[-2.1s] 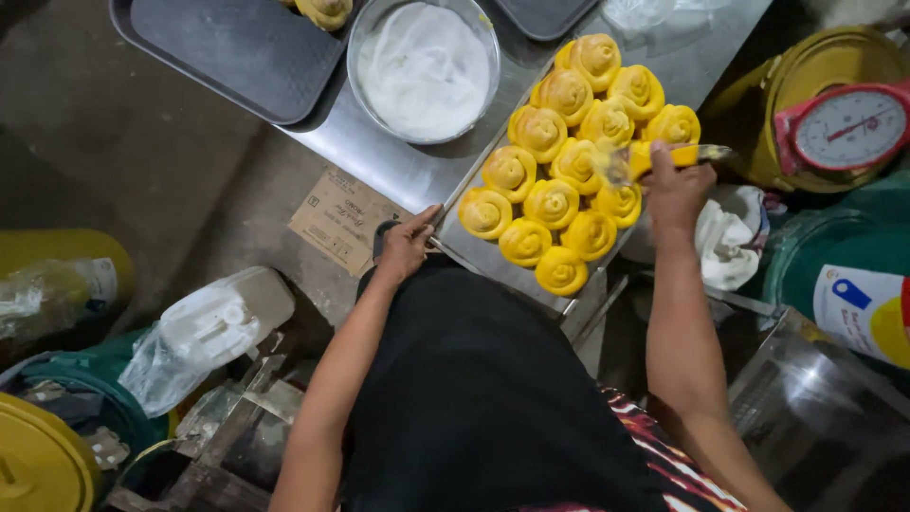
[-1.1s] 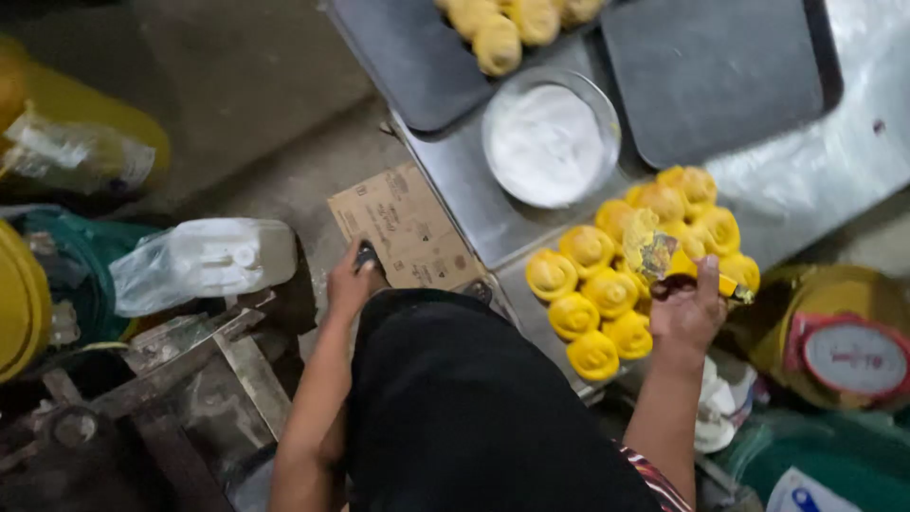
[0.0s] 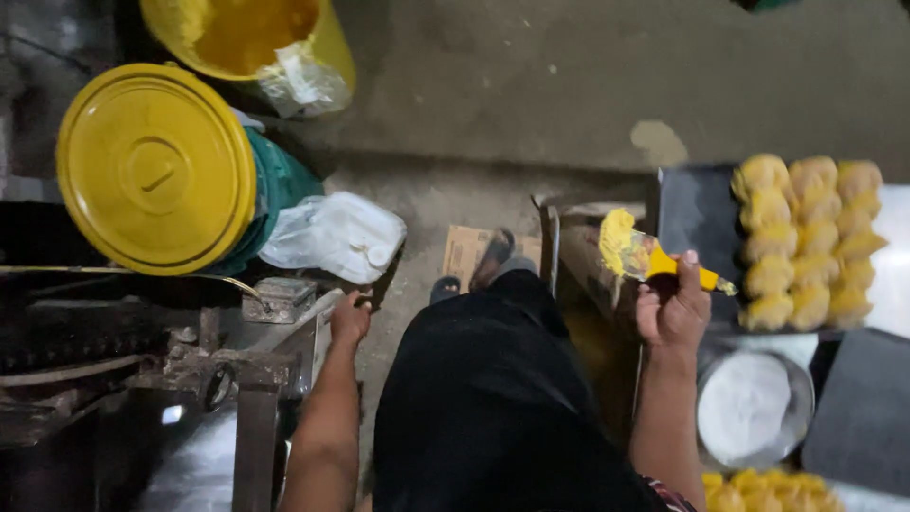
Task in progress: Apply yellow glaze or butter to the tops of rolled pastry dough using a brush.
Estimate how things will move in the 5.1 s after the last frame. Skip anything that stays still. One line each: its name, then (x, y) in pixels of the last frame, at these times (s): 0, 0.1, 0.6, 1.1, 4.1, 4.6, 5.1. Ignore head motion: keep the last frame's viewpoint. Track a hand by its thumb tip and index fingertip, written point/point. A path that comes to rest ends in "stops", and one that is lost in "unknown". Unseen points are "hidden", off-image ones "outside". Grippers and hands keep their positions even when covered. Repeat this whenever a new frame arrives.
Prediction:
yellow-handled pastry brush: (660, 260) (663, 241) (612, 54) outside outside (273, 14) (489, 164)
left hand: (371, 300)/(358, 289) (372, 304)/(359, 292) (404, 298)/(395, 298) (379, 297)/(377, 304) unknown
right hand: (693, 254)/(675, 258) (696, 237)/(678, 241) (642, 28)/(626, 46) outside outside outside/(270, 1) (514, 156)/(493, 156)

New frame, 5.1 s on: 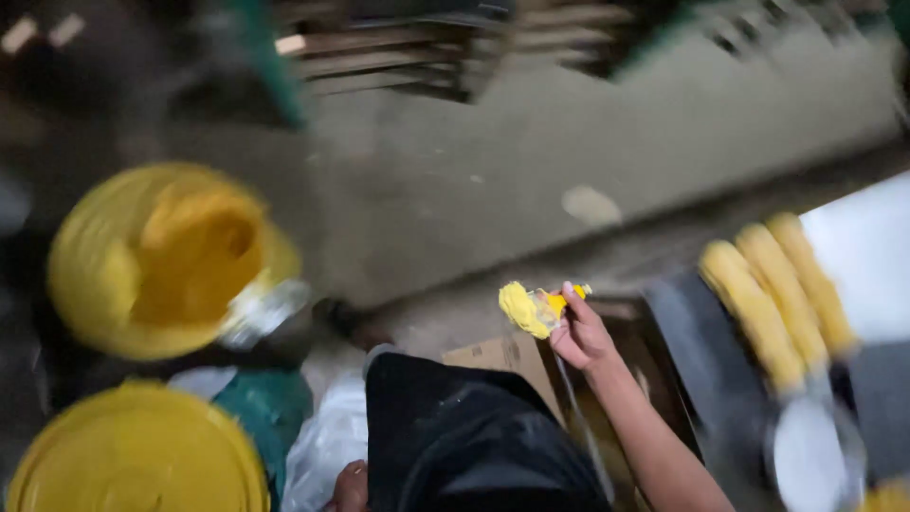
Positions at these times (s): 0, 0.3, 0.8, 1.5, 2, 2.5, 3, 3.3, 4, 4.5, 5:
yellow-handled pastry brush: (547, 304) (706, 469) outside outside outside outside outside outside outside outside outside
left hand: (357, 493)/(356, 493) (387, 422)/(382, 419) (497, 420)/(492, 412) (576, 485)/(567, 468) (614, 493)/(605, 479) outside outside outside outside outside outside
right hand: (569, 287)/(548, 295) (745, 475)/(712, 460) outside outside outside outside outside outside outside outside outside

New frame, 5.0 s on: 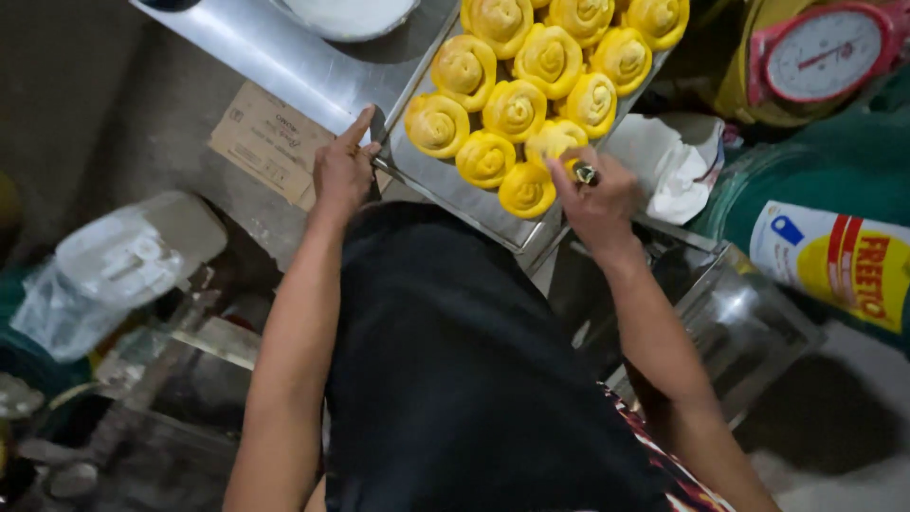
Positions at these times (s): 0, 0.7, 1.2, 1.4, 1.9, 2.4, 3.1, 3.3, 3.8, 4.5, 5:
yellow-handled pastry brush: (573, 164) (556, 199) (570, 232) (515, 229) (546, 231) (497, 207) (525, 181) (517, 154) (469, 158) (501, 162) (574, 132)
left hand: (376, 149)/(370, 108) (382, 136)/(378, 87) (380, 139)/(380, 93) (379, 137)/(377, 91) (378, 139)/(378, 91) (376, 140)/(371, 93) (379, 135)/(373, 89) stops
right hand: (551, 162)/(567, 162) (551, 187)/(561, 190) (567, 223)/(570, 224) (507, 225)/(515, 229) (534, 224)/(548, 229) (485, 203)/(493, 204) (508, 169)/(520, 169) (504, 141)/(509, 151) (449, 167)/(457, 169) (483, 147)/(496, 154) (564, 115)/(572, 128)

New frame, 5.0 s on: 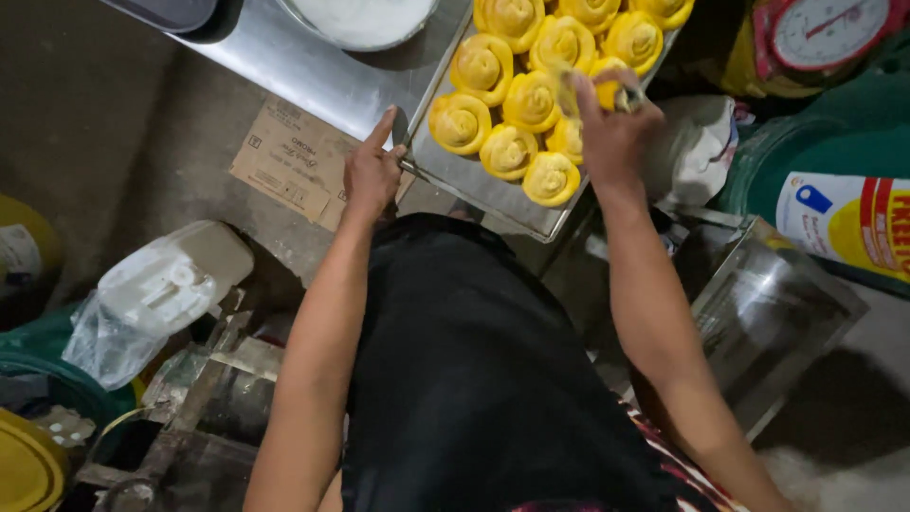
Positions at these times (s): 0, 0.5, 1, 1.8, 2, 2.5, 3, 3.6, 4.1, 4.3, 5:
yellow-handled pastry brush: (594, 94) (544, 79) (619, 69) (654, 39) (641, 48) (656, 76) (667, 2) outside outside outside outside
left hand: (404, 152)/(392, 108) (406, 154)/(394, 110) (424, 147)/(412, 101) (435, 158)/(425, 110) (438, 155)/(424, 103) (437, 153)/(424, 99) (438, 155)/(425, 101) (441, 153)/(425, 100) (436, 163)/(419, 107) stops
right hand: (580, 80)/(592, 91) (522, 64)/(547, 73) (599, 66)/(620, 66) (645, 28)/(655, 29) (627, 55)/(640, 50) (654, 69)/(660, 68) outside outside outside outside outside

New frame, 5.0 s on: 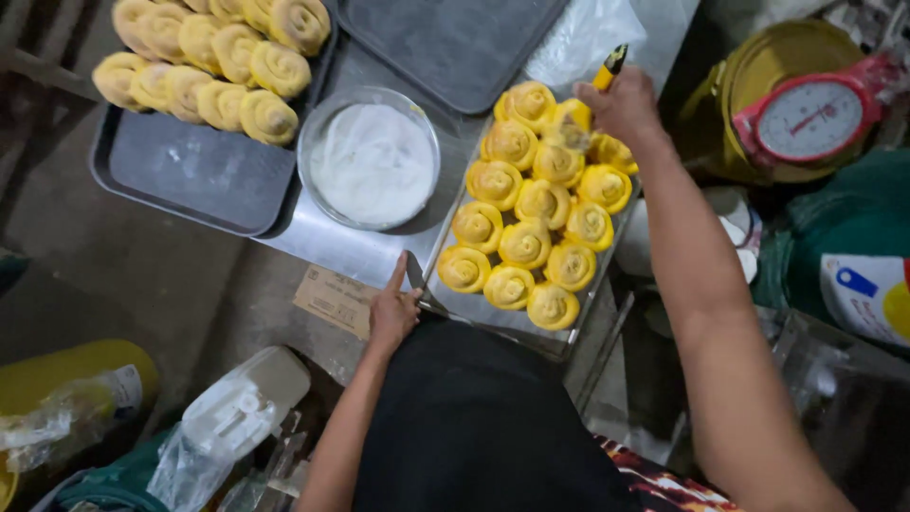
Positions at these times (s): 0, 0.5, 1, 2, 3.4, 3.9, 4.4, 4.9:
yellow-handled pastry brush: (587, 100) (601, 113) (623, 108) (594, 118) (692, 130) (635, 210) (695, 192) (676, 152)
right hand: (579, 82)/(594, 94) (586, 105)/(612, 109) (603, 107)/(630, 97) (607, 82)/(620, 82) (669, 124)/(689, 135) (607, 222)/(623, 208) (719, 180)/(711, 184) (694, 157)/(694, 152)

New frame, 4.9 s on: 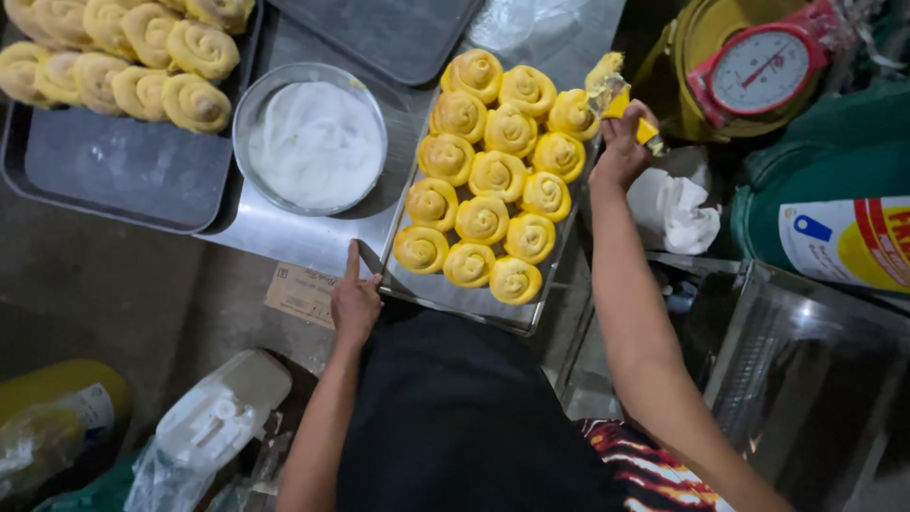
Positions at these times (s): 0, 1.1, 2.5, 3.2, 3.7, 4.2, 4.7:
yellow-handled pastry brush: (620, 104) (595, 71) (621, 105) (627, 52) (576, 74) (591, 110) (617, 126)
right hand: (637, 108)/(638, 102) (593, 42)/(622, 46) (607, 103)/(622, 110) (613, 38)/(635, 47) (563, 65)/(583, 61) (573, 108)/(591, 116) (599, 116)/(607, 125)

